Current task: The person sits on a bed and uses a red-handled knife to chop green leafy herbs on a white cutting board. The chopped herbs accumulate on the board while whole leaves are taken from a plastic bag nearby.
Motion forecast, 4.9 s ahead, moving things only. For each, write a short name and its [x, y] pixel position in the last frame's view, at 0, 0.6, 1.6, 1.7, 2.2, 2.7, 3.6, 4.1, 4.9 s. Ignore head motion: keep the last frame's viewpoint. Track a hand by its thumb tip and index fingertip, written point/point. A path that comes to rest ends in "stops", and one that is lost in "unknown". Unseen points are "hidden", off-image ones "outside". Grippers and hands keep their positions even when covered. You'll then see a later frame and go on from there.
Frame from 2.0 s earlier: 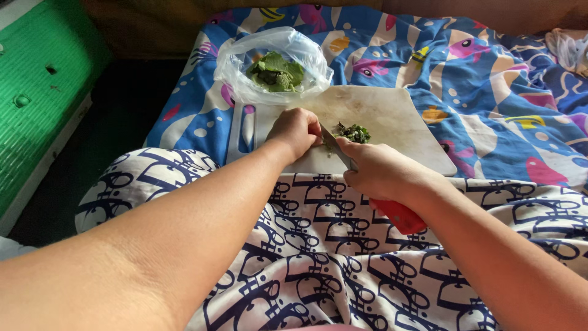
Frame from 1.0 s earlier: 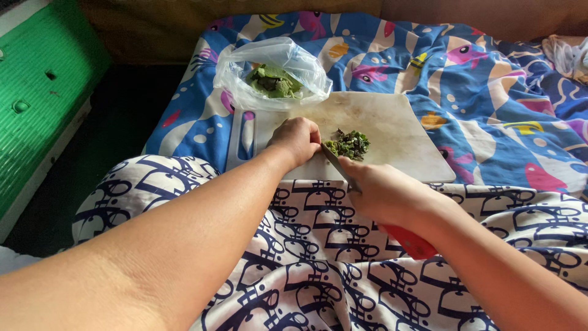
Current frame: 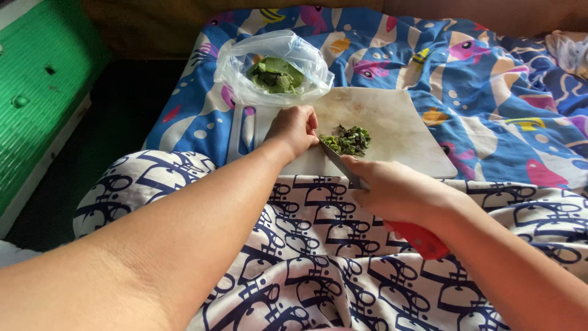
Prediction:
red-handled knife: [365, 190] [364, 195] [357, 175] [357, 178] [353, 175] [367, 191] [363, 178] [365, 201] [352, 189]
left hand: [315, 140]/[312, 130] [316, 141]/[311, 129] [312, 140]/[311, 137] [310, 139]/[310, 137] [309, 139]/[309, 139] [308, 139]/[310, 137] [307, 141]/[307, 140] stops
right hand: [358, 196]/[342, 159] [357, 197]/[338, 154] [345, 179]/[335, 140] [351, 179]/[333, 138] [340, 175]/[329, 138] [362, 195]/[347, 157] [352, 180]/[338, 138] [358, 202]/[342, 162] [345, 187]/[329, 141]

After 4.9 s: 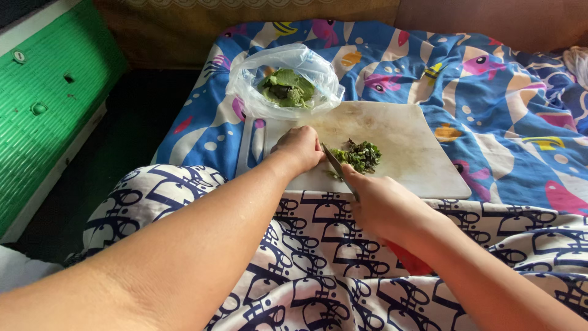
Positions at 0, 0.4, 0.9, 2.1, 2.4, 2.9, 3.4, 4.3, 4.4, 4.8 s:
red-handled knife: [363, 204] [363, 195] [368, 208] [360, 189] [363, 199] [364, 191] [365, 191] [394, 191] [406, 185] [409, 187]
left hand: [322, 157]/[319, 155] [317, 153]/[317, 153] [318, 150]/[315, 151] [317, 151]/[316, 149] [317, 151]/[315, 152] [321, 153]/[318, 149] [318, 148]/[317, 148] [312, 143]/[312, 143] [310, 138]/[312, 132] [339, 169]/[336, 156]
right hand: [355, 202]/[340, 154] [351, 199]/[342, 154] [358, 206]/[341, 163] [350, 189]/[336, 148] [351, 202]/[339, 156] [351, 192]/[337, 153] [349, 190]/[338, 150] [373, 195]/[358, 156] [387, 191]/[374, 148] [388, 193]/[381, 151]

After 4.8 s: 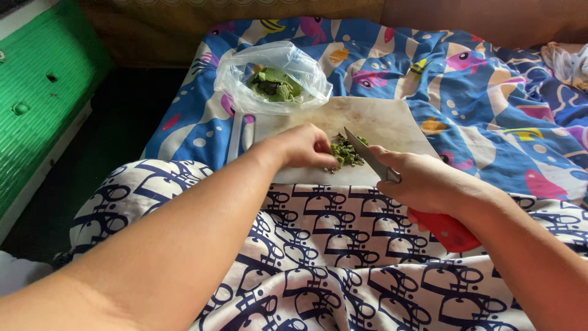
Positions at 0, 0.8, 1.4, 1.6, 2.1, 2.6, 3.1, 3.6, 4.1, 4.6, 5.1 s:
red-handled knife: [396, 182] [373, 182] [370, 186] [366, 192] [366, 186] [358, 197] [369, 174] [371, 206] [367, 177] [365, 184] [373, 199]
left hand: [328, 165]/[325, 153] [316, 161]/[315, 144] [323, 155]/[323, 149] [323, 154]/[324, 150] [316, 153]/[317, 147] [318, 152]/[316, 149] [328, 164]/[320, 152] [330, 158]/[326, 151] [327, 154]/[324, 151] [327, 156]/[324, 151] [325, 150]/[323, 147]
right hand: [375, 188]/[369, 146] [357, 189]/[344, 149] [350, 189]/[338, 154] [346, 192]/[338, 154] [347, 191]/[338, 149] [341, 194]/[329, 147] [356, 178]/[338, 155] [358, 202]/[345, 159] [344, 177]/[324, 137] [349, 185]/[338, 150] [369, 202]/[353, 170]

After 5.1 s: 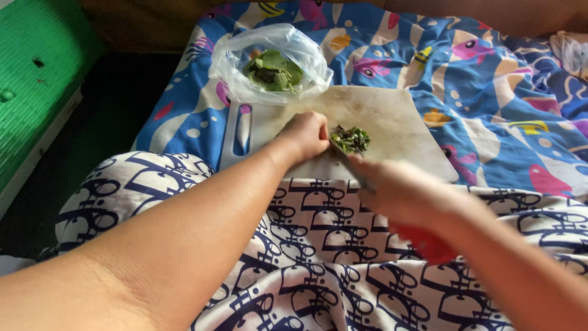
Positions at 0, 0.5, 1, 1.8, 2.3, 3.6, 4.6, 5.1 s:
red-handled knife: [375, 194] [362, 194] [367, 190] [370, 191] [380, 184] [382, 181] [370, 180] [377, 181]
left hand: [326, 143]/[324, 140] [335, 158]/[326, 140] [330, 148]/[326, 144] [335, 152]/[330, 140] [333, 150]/[328, 142] [340, 158]/[337, 119] [333, 150]/[332, 141] [334, 148]/[331, 140]
right hand: [370, 197]/[355, 164] [352, 192]/[346, 144] [361, 189]/[349, 147] [362, 188]/[348, 144] [369, 189]/[355, 146] [373, 182]/[361, 137] [355, 182]/[354, 145] [357, 181]/[353, 140]

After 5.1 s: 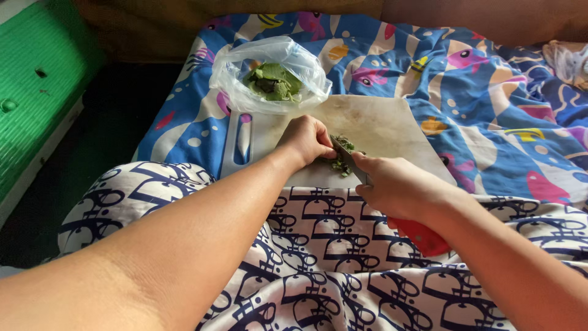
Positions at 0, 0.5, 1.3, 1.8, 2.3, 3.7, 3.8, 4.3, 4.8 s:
red-handled knife: [374, 188] [376, 176] [367, 182] [364, 179] [354, 191] [386, 177] [381, 183] [379, 186] [372, 185]
left hand: [331, 156]/[328, 148] [328, 154]/[327, 148] [327, 155]/[322, 147] [324, 154]/[319, 146] [321, 155]/[317, 151] [333, 143]/[329, 125] [336, 153]/[333, 133] [322, 162]/[328, 146] [323, 154]/[323, 146]
right hand: [354, 189]/[349, 149] [356, 176]/[350, 142] [353, 185]/[345, 153] [344, 180]/[336, 147] [334, 187]/[330, 141] [375, 181]/[363, 145] [362, 183]/[351, 140] [357, 187]/[347, 146] [357, 182]/[349, 148]

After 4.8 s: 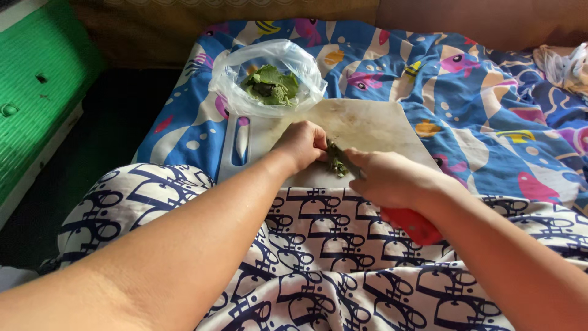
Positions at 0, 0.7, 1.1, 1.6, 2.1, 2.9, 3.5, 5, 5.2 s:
red-handled knife: [370, 187] [369, 184] [384, 180] [386, 195] [377, 189] [383, 187] [351, 190] [366, 201] [366, 196]
pile of chopped green herbs: [335, 159] [329, 157] [338, 157] [339, 156] [338, 147] [348, 151] stops
small green leaf: hidden hidden hidden hidden [253, 75] [306, 169] [308, 165] [319, 162] [321, 163]
left hand: [323, 156]/[322, 148] [328, 143]/[323, 140] [314, 135]/[319, 136] [272, 83]/[268, 80] [261, 92]/[259, 90] [304, 160]/[304, 154] [300, 172]/[299, 161] [315, 162]/[312, 156] [316, 163]/[314, 155]
right hand: [356, 184]/[349, 151] [365, 182]/[345, 145] [364, 181]/[357, 141] [357, 196]/[343, 152] [359, 189]/[345, 159] [369, 186]/[367, 160] [331, 192]/[322, 155] [351, 203]/[339, 172] [349, 196]/[340, 164]

